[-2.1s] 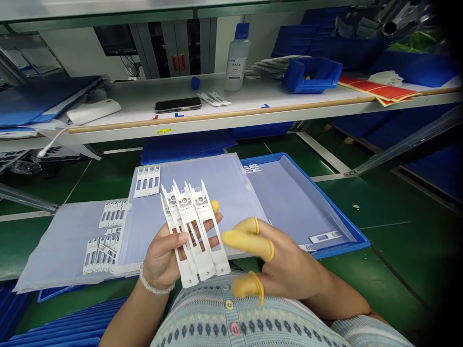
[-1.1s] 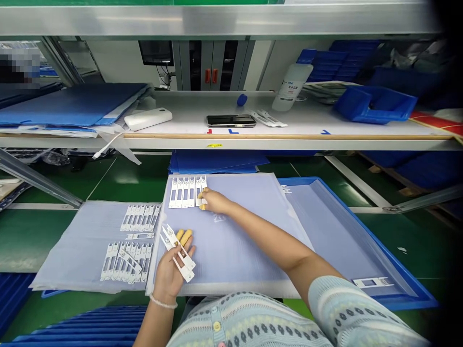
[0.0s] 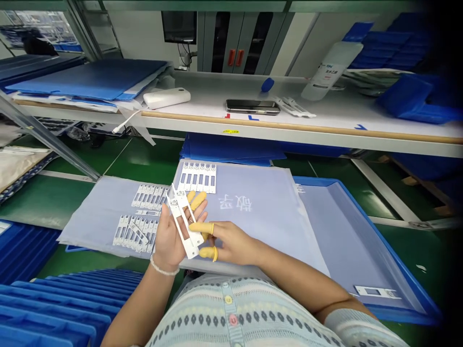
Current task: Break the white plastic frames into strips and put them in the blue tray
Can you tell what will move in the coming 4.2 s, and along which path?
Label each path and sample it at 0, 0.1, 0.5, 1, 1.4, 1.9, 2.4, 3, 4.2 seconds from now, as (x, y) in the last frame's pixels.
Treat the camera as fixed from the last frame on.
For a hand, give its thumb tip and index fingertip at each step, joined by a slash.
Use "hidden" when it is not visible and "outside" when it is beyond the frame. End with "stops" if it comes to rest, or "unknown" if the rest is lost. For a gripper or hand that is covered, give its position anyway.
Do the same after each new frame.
first bunch of white plastic frames: (184, 223) (190, 223) (219, 222) (236, 223) (231, 225) (221, 230) (215, 230) (218, 227) (216, 213)
left hand: (166, 201)/(190, 192) (167, 200)/(195, 190) (206, 202)/(220, 183) (237, 216)/(236, 178) (239, 222)/(233, 183) (229, 224)/(223, 183) (223, 224)/(221, 186) (225, 219)/(225, 185) (229, 211)/(235, 198)
right hand: (199, 260)/(188, 234) (204, 255)/(194, 231) (249, 254)/(239, 231) (263, 272)/(254, 226) (265, 269)/(259, 234) (265, 283)/(252, 247) (269, 275)/(250, 223) (264, 273)/(251, 238) (224, 245)/(214, 240)

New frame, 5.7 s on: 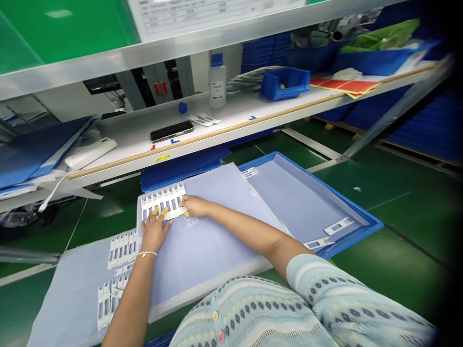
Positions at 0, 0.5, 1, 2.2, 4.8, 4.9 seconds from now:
second bunch of white plastic frames: hidden hidden (316, 241) (289, 227) (270, 202) (270, 202)
left hand: (170, 220)/(165, 210) (180, 215)/(170, 205) (246, 242)/(247, 222) (269, 235)/(258, 221) unknown
right hand: (186, 214)/(180, 209) (215, 208)/(209, 201) (322, 236)/(318, 236) (299, 236)/(299, 238) (274, 208)/(272, 206) (274, 209)/(272, 207)

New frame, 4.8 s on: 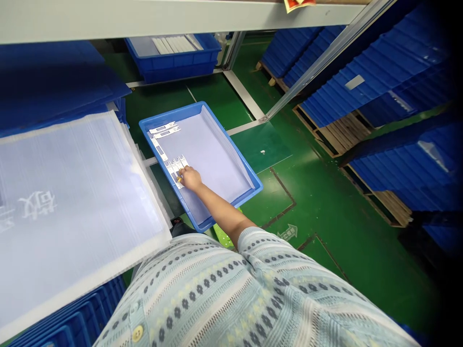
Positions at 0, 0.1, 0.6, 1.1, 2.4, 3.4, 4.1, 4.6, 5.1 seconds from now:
second bunch of white plastic frames: (178, 170) (177, 170) (178, 169) (179, 172) outside outside outside outside outside

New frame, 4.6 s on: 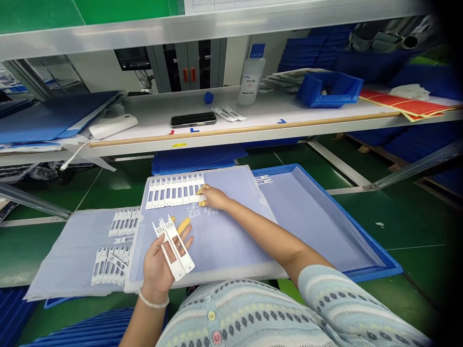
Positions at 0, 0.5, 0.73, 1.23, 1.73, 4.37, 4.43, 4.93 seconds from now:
second bunch of white plastic frames: (174, 249) (166, 243) (172, 240) (180, 230) (210, 185) stops
left hand: (169, 233)/(173, 219) (148, 220)/(164, 196) (172, 228)/(167, 198) (180, 219)/(178, 198) (172, 220)/(172, 207) unknown
right hand: (200, 205)/(197, 195) (200, 254)/(188, 236) (191, 282)/(179, 264) (192, 252)/(184, 246) (212, 201)/(208, 193) (266, 186)/(265, 184) (265, 185)/(265, 183) (262, 181)/(261, 178)

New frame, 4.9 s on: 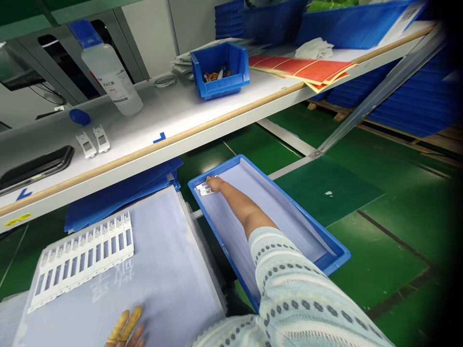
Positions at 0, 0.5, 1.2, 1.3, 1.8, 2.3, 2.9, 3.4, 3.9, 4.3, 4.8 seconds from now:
third bunch of white plastic frames: (205, 188) (201, 185) outside outside hidden hidden outside outside outside outside outside
right hand: (207, 189)/(206, 186) (207, 192)/(199, 185) outside outside unknown

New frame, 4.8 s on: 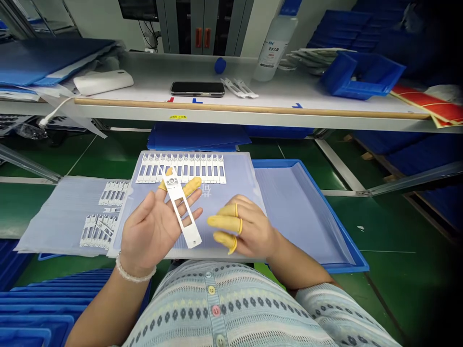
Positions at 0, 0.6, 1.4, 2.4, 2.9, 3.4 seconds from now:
third bunch of white plastic frames: (182, 207) (198, 181) (226, 166) (226, 166) (226, 166) hidden
left hand: (154, 187)/(173, 172) (170, 191)/(175, 173) (191, 195)/(187, 182) (228, 207)/(218, 197) (195, 259)/(191, 230) unknown
right hand: (216, 236)/(206, 222) (209, 209)/(205, 195) (240, 181)/(240, 169) unknown

